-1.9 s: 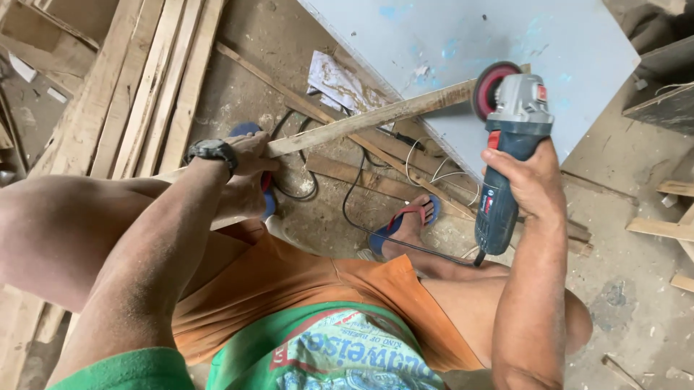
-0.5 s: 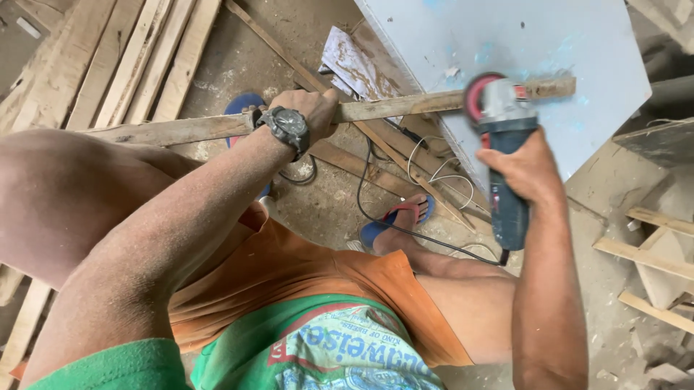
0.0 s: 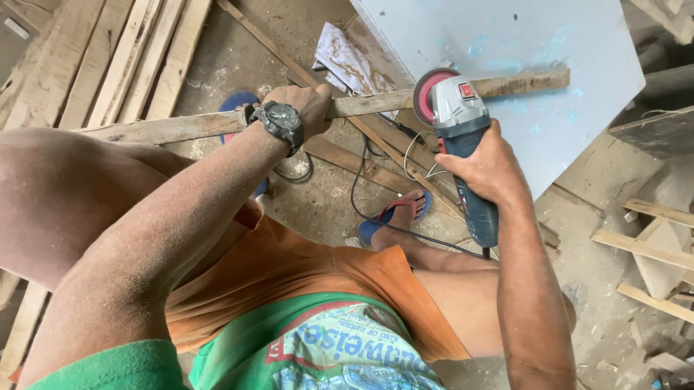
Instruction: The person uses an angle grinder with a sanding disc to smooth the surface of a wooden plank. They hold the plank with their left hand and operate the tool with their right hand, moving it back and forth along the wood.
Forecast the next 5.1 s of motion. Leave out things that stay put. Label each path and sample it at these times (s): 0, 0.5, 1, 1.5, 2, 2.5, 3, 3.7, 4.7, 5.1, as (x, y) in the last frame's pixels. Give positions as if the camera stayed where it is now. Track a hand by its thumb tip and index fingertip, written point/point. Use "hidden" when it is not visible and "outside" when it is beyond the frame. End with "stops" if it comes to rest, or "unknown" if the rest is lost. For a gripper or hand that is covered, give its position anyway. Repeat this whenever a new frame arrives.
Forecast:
blue and silver angle grinder: (464, 141) (515, 137) (492, 126) (477, 134) (543, 126) (468, 137) (562, 131) (544, 139) (551, 136) (589, 167)
long narrow wooden plank: (342, 107) (341, 107) (341, 106) (342, 106) (341, 107) (342, 104) (341, 105) (339, 105) (334, 92) (305, 81)
left hand: (329, 121)/(314, 107) (329, 116)/(315, 106) (327, 118)/(313, 105) (329, 121)/(313, 106) (328, 124)/(314, 105) (327, 126)/(311, 107) (329, 116)/(311, 104) (327, 127)/(310, 106) (315, 115)/(300, 100) (290, 105)/(276, 101)
right hand: (434, 160)/(472, 136) (484, 142)/(519, 129) (459, 135)/(483, 120) (444, 148)/(481, 123) (509, 130)/(530, 123) (444, 152)/(479, 125) (535, 130)/(551, 120) (514, 145)/(533, 135) (518, 147)/(547, 132) (562, 165)/(580, 156)

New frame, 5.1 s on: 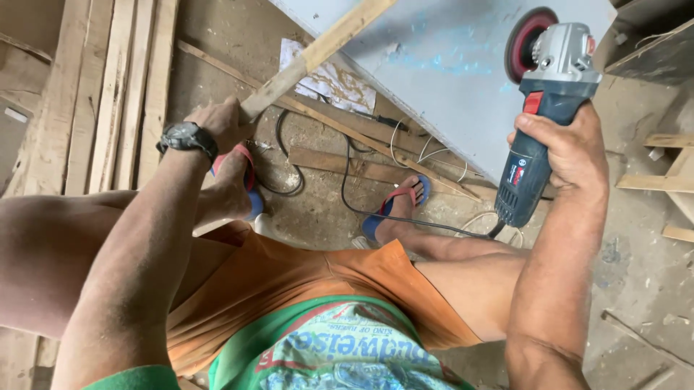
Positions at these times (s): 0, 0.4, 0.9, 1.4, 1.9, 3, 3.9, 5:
blue and silver angle grinder: (545, 114) (531, 116) (513, 114) (476, 119) (442, 119) (475, 110) (490, 79) (513, 67)
long narrow wooden plank: (260, 100) (272, 97) (280, 97) (281, 97) (260, 120) (265, 120) (256, 125) (254, 122)
left hand: (251, 125)/(238, 124) (273, 126)/(256, 115) (274, 121)/(261, 111) (277, 127)/(264, 114) (255, 151)/(242, 128) (248, 145)/(243, 129) (242, 148)/(234, 129) (232, 145)/(228, 132)
right hand: (517, 118)/(535, 105) (503, 122)/(517, 110) (485, 119)/(498, 103) (443, 135)/(468, 115) (418, 134)/(437, 106) (446, 122)/(469, 104) (463, 84)/(485, 74) (483, 74)/(506, 62)

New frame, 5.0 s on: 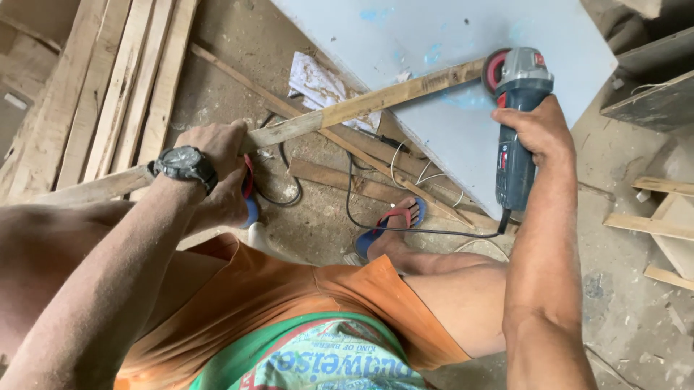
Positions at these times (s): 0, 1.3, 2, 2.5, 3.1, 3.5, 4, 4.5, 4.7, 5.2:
blue and silver angle grinder: (522, 110) (519, 114) (511, 100) (504, 98) (507, 129) (440, 149) (449, 139) (454, 141) (437, 156) (449, 152)
left hand: (239, 157)/(236, 144) (243, 161)/(239, 146) (241, 155)/(235, 146) (243, 159)/(241, 136) (249, 157)/(243, 144) (243, 157)/(242, 140) (253, 163)/(246, 142) (242, 148)/(242, 142) (244, 145)/(242, 143) (250, 144)/(245, 143)
right hand: (493, 113)/(515, 104) (490, 118)/(508, 114) (485, 105)/(497, 94) (482, 100)/(508, 88) (480, 135)/(499, 127) (413, 159)/(430, 141) (419, 141)/(437, 133) (430, 144)/(447, 140) (412, 160)/(433, 151) (426, 149)/(448, 148)

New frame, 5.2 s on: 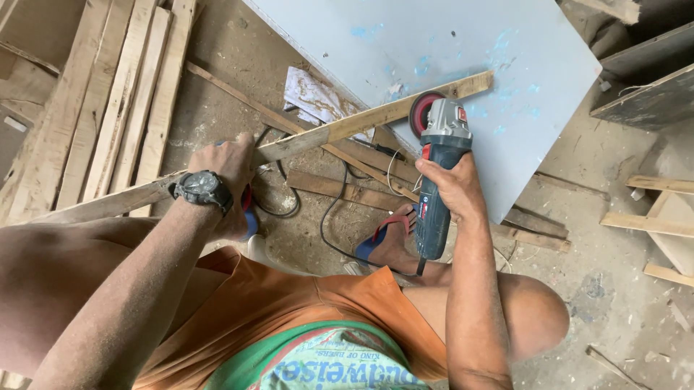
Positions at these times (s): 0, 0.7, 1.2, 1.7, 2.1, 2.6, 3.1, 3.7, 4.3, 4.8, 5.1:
blue and silver angle grinder: (441, 160) (443, 150) (417, 166) (444, 156) (399, 171) (409, 178) (430, 178) (406, 176) (406, 181) (405, 187) (415, 189)
long narrow wooden plank: (269, 153) (271, 153) (273, 152) (270, 153) (271, 152) (278, 146) (278, 136) outside hidden hidden hidden
left hand: (246, 159)/(241, 158) (247, 161)/(242, 158) (248, 161)/(242, 157) (252, 167)/(242, 156) (252, 172)/(244, 160) (262, 167)/(255, 153) (261, 153)/(253, 144) (224, 30)/(201, 18) outside (85, 107)/(68, 117) outside
right hand: (419, 158)/(441, 157) (421, 149)/(438, 148) (394, 170)/(409, 160) (422, 155)/(434, 156) (373, 183)/(396, 166) (379, 189)/(399, 173) (407, 180)/(417, 173) (386, 186)/(398, 174) (383, 190)/(398, 180) (385, 192)/(398, 189) (391, 193)/(411, 181)

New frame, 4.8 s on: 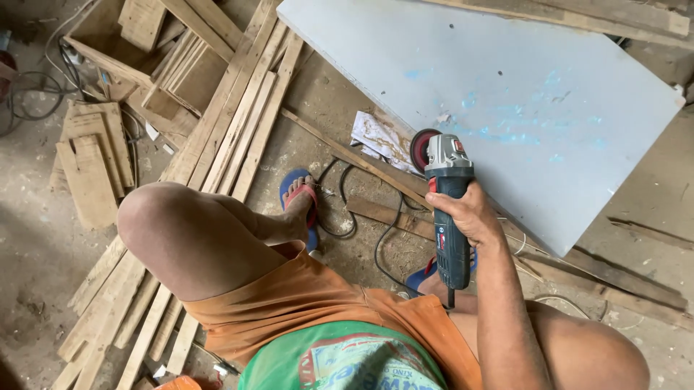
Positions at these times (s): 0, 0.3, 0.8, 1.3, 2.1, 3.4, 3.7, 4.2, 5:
blue and silver angle grinder: (448, 193) (456, 192) (462, 198) (488, 206) (511, 196) (511, 188) (499, 185) (480, 195) (521, 195)
long narrow wooden plank: hidden hidden (429, 14) (340, 45) (381, 97) (445, 131) (451, 140) (520, 151) (541, 138)
left hand: (225, 100)/(215, 107) outside outside/(197, 3) (243, 30)/(269, 32) (249, 92)/(264, 100) (294, 112)/(296, 71) (323, 135)/(313, 116) (382, 193)/(367, 181) (383, 186)/(367, 173)
right hand: (428, 196)/(442, 195) (433, 194)/(453, 186) (438, 201)/(445, 186) (463, 214)/(473, 197) (476, 201)/(503, 187) (487, 193)/(499, 187) (473, 188)/(488, 178) (452, 198)/(484, 189) (496, 194)/(517, 190)

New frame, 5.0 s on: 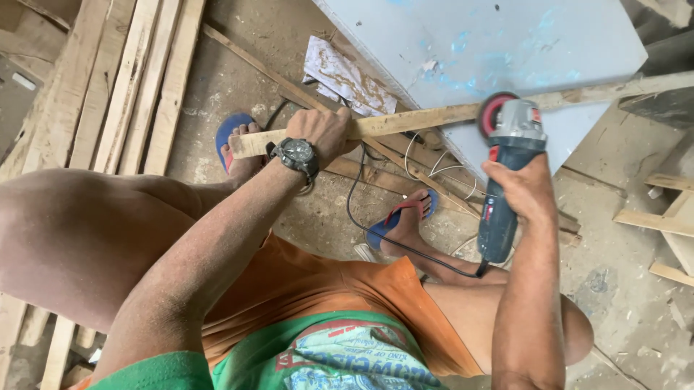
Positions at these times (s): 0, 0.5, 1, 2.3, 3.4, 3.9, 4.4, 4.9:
blue and silver angle grinder: (509, 165) (515, 165) (476, 164) (542, 149) (485, 136) (545, 112) (489, 134) (544, 121)
long narrow wooden plank: (542, 102) (556, 98) (522, 105) (494, 107) (501, 74) (478, 79) (508, 72) (484, 76)
left hand: (356, 147)/(336, 129) (358, 147)/(335, 128) (356, 146)/(335, 128) (330, 144)/(323, 128) (279, 136)/(275, 129) (276, 134)/(276, 134) (302, 145)/(289, 126) (301, 144)/(289, 128)
right hand: (483, 162)/(504, 158) (491, 162)/(507, 158) (445, 172)/(476, 156) (518, 149)/(534, 144) (448, 145)/(465, 131) (518, 114)/(531, 103) (453, 148)/(482, 128) (517, 119)/(535, 114)

